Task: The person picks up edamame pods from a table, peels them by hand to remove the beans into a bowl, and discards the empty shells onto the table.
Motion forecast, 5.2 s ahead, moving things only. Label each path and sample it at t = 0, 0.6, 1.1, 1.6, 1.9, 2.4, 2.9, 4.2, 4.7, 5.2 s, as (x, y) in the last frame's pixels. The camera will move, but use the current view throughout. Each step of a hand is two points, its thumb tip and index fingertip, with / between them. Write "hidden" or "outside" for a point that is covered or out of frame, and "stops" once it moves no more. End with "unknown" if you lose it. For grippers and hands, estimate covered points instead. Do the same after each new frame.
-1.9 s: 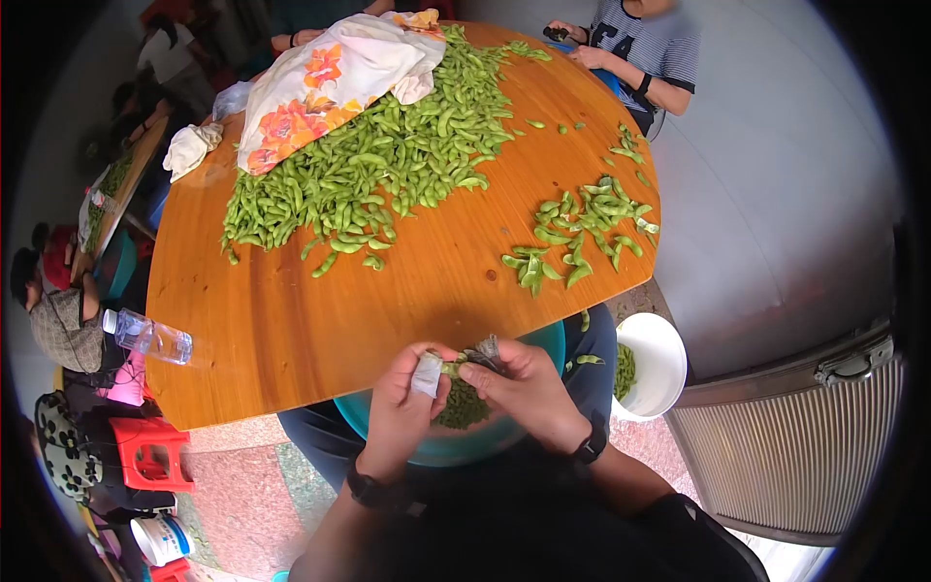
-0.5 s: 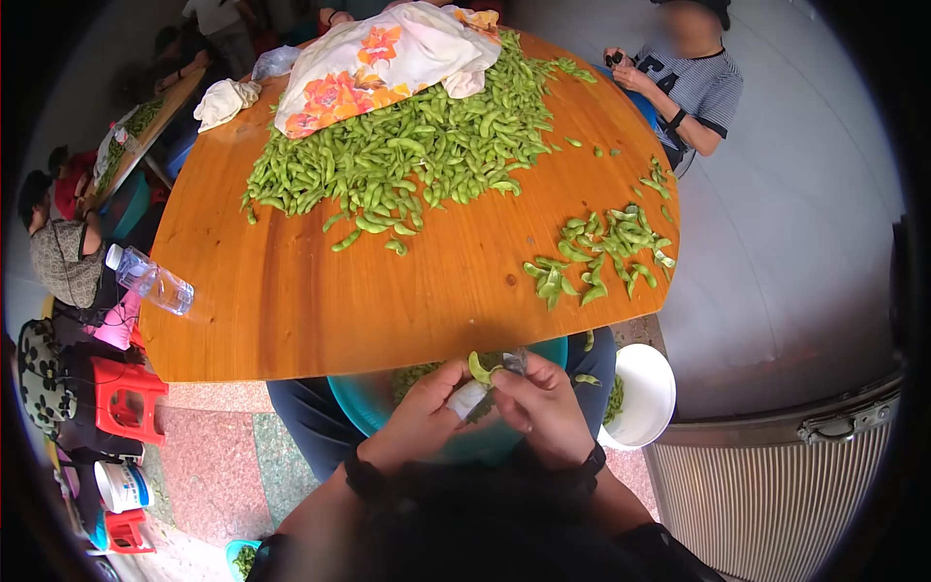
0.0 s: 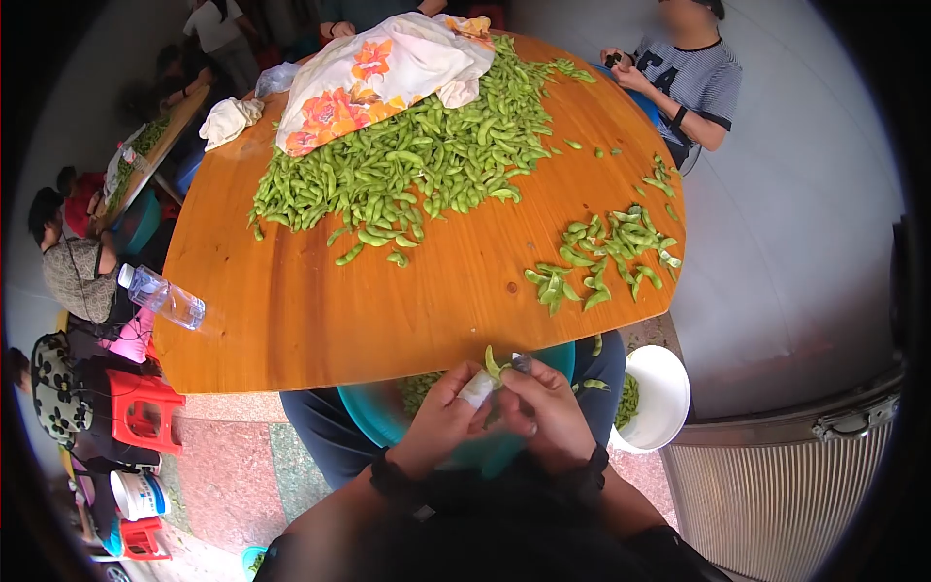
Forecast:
small dark metal peeling tool: (519, 364) (514, 372) (578, 324) (590, 288) (524, 313) (481, 339) (492, 348) (497, 353) (492, 376) (539, 346)
green edamame pod: (492, 364) (490, 376) (544, 316) (551, 293) stops
green edamame pod: hidden hidden hidden hidden hidden (460, 332) (470, 349) (467, 354) (466, 379) (513, 344)
left hand: (484, 384)/(493, 386) (483, 383)/(486, 391) (479, 404)/(490, 392) (373, 266)/(380, 245) (378, 248)/(375, 239) (454, 355)/(459, 324) (462, 364)/(468, 342) (446, 359)/(452, 346) (447, 383)/(460, 356) (445, 406)/(466, 390)
right hand: (507, 374)/(504, 382) (505, 383)/(502, 393) (567, 326)/(566, 344) (593, 300)/(587, 324) (524, 329)/(518, 347) (478, 355)/(476, 375) (487, 363)/(475, 362) (483, 375)/(469, 361) (480, 398)/(482, 396) (528, 357)/(520, 370)

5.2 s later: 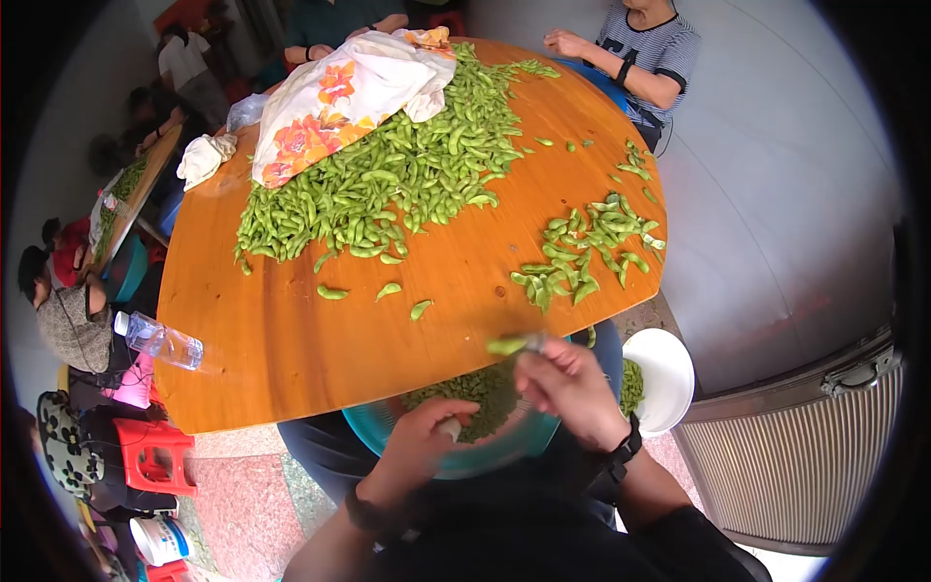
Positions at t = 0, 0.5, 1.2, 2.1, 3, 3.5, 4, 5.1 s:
small dark metal peeling tool: (532, 345) (557, 294) (489, 360) (490, 379) (515, 356) (561, 303) (496, 352) (490, 374)
green edamame pod: (506, 346) (538, 289) hidden hidden hidden hidden hidden hidden
green edamame pod: (388, 290) (389, 288) (465, 363) (470, 384) (493, 358) (546, 295) hidden hidden
green edamame pod: (420, 308) (420, 308) (420, 308) (420, 308) (420, 308) (427, 304) (469, 352) (466, 377)
left hand: (449, 416)/(467, 398) (391, 296)/(391, 278) (457, 371)/(469, 346) (462, 399)/(470, 355) (456, 400)/(464, 377) (429, 318)/(428, 301) (460, 359)/(469, 341) (458, 385)/(471, 367)
right hand: (523, 358)/(517, 371) (557, 315)/(563, 327) (490, 376)/(481, 390) (482, 400)/(491, 405) (509, 371)/(509, 364) (558, 321)/(566, 328) (495, 367)/(491, 384) (488, 392)/(484, 396)

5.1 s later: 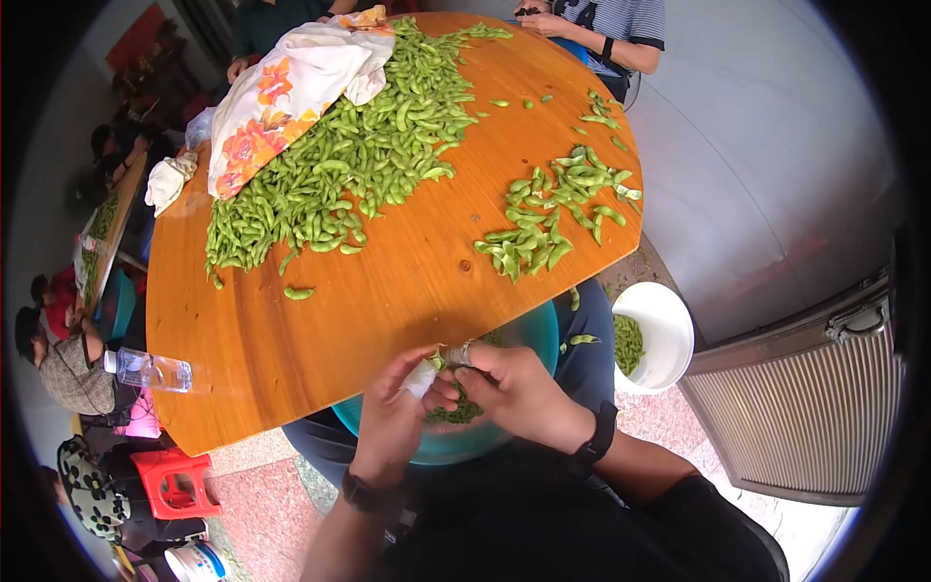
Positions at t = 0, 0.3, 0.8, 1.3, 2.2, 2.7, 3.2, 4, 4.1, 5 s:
small dark metal peeling tool: (458, 356) (471, 352) (451, 331) (533, 255) (449, 348) (459, 355) (464, 350) (474, 369) stops
green edamame pod: (438, 361) (445, 354) (430, 332) (515, 260) hidden hidden hidden hidden hidden hidden
green edamame pod: (298, 294) (298, 294) (298, 294) (298, 294) (429, 351) (436, 367) (444, 362) (453, 372) (463, 394) (456, 389)
left hand: (428, 371)/(441, 350) (438, 378)/(448, 363) (430, 354)/(426, 329) (361, 356)/(368, 332) (427, 372)/(429, 329) (433, 381)/(432, 349) (434, 372)/(445, 344) (440, 396)/(438, 345) (450, 402)/(444, 352) (440, 407)/(461, 404)
right hand: (459, 376)/(455, 381) (475, 371)/(477, 371) (455, 346)/(460, 348) (529, 270)/(536, 286) (450, 366)/(455, 385) (459, 370)/(450, 381) (460, 370)/(455, 381) (457, 385)/(453, 382) (457, 390)/(456, 394) (459, 385)/(465, 384)

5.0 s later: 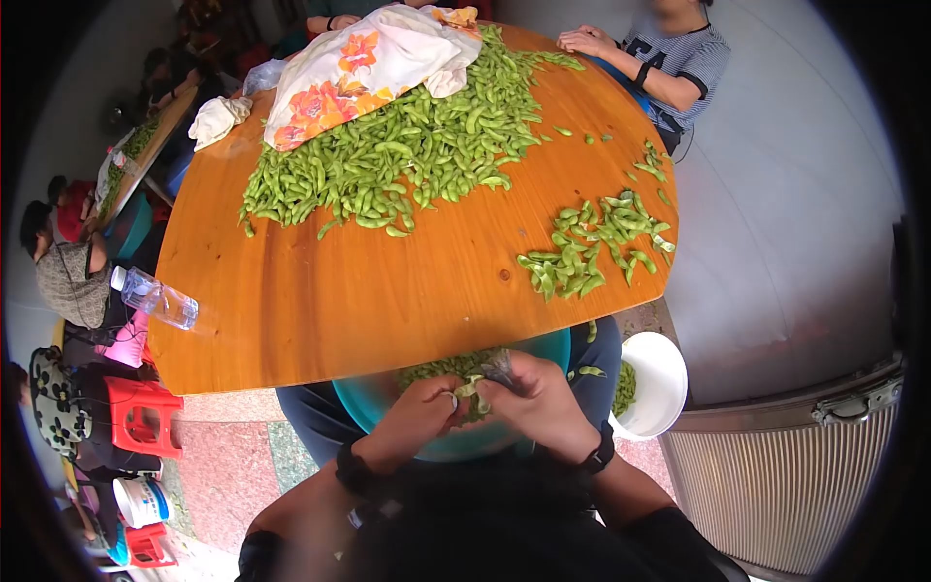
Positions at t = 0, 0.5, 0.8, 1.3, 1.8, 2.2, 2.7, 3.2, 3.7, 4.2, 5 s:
small dark metal peeling tool: (498, 370) (603, 255) (541, 289) (467, 296) (482, 291) (485, 273) (472, 264) (476, 258) (459, 269) (458, 275) (473, 280)
green edamame pod: (467, 390) (530, 238) stops
green edamame pod: hidden hidden (363, 204) (447, 284) (462, 279) (465, 268) (455, 258) (453, 262) (448, 266) (447, 274) (450, 278)
left hand: (451, 403)/(472, 405) (387, 265)/(395, 248) (370, 232)/(369, 220) (428, 314)/(450, 276) (447, 301)/(465, 264) (446, 290)/(467, 261) (438, 274)/(461, 255) (429, 277)/(447, 265) (437, 266)/(455, 254) (435, 271)/(453, 263) (440, 279)/(461, 267)
right hand: (481, 384)/(487, 385) (598, 268)/(592, 280) (539, 307)/(544, 321) (465, 312)/(457, 321) (473, 305)/(467, 311) (480, 284)/(467, 290) (468, 276)/(455, 284) (464, 276)/(460, 274) (455, 291)/(459, 289) stops

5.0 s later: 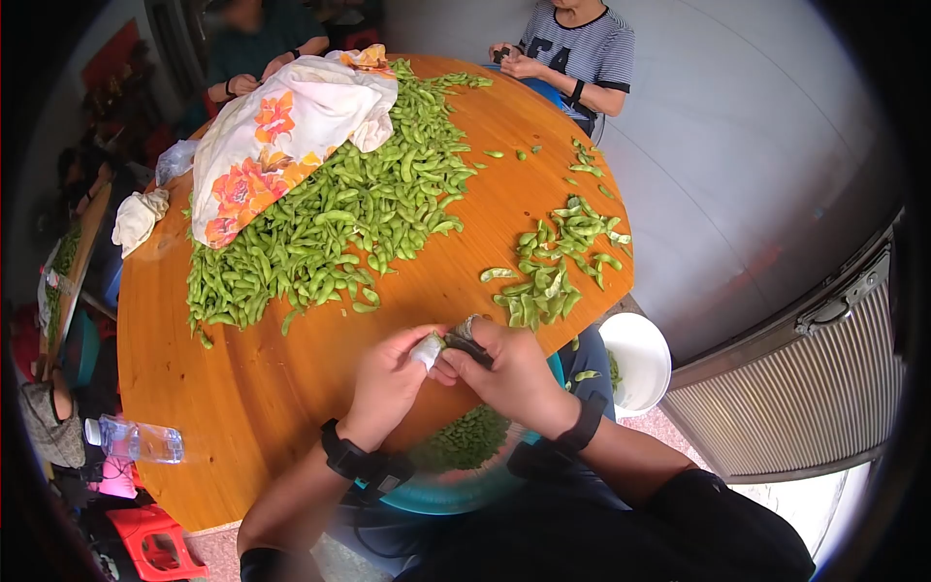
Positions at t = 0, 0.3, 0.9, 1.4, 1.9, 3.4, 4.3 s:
small dark metal peeling tool: (467, 339) (474, 320) (488, 365) (525, 322) (504, 358) (481, 353) (507, 376)
green edamame pod: (442, 343) (465, 354) (464, 368) (504, 325) hidden hidden hidden
green edamame pod: hidden hidden hidden hidden hidden (456, 350) (480, 375)
left hand: (432, 347)/(448, 329) (441, 356)/(460, 328) (459, 372)/(464, 357) (471, 377)/(476, 369) (478, 374)/(481, 346) (448, 367)/(452, 344) (469, 397)/(473, 373)
right hand: (449, 355)/(458, 351) (465, 334)/(460, 342) (477, 375)/(496, 370) (521, 335)/(534, 331) (494, 383)/(506, 355) (485, 372)/(467, 375) (502, 392)/(489, 391)

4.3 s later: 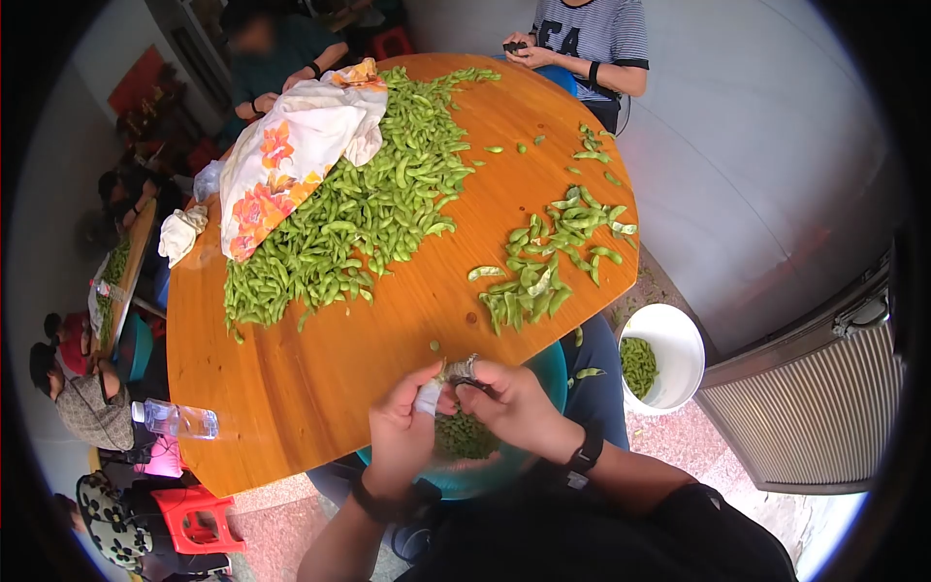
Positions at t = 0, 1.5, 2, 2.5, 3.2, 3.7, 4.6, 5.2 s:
small dark metal peeling tool: (465, 375) (511, 320) (464, 327) (471, 325) (470, 329) (470, 330) (489, 367) (479, 366)
green edamame pod: (444, 372) (493, 308) hidden hidden hidden hidden hidden hidden
green edamame pod: hidden (358, 276) (442, 332) (449, 326) (449, 329) (449, 328) (465, 365) (448, 376)
left hand: (436, 391)/(441, 370) (359, 302)/(362, 294) (432, 339)/(441, 333) (435, 336)/(445, 331) (433, 342)/(442, 335) (437, 337)/(444, 342) (452, 379)/(461, 348) (424, 378)/(451, 365)
right hand: (460, 390)/(447, 388) (506, 331)/(517, 331) (466, 342)/(459, 351) (466, 344)/(463, 356) (459, 347)/(455, 352) (460, 347)/(455, 349) (478, 382)/(473, 382) (478, 385)/(470, 389)

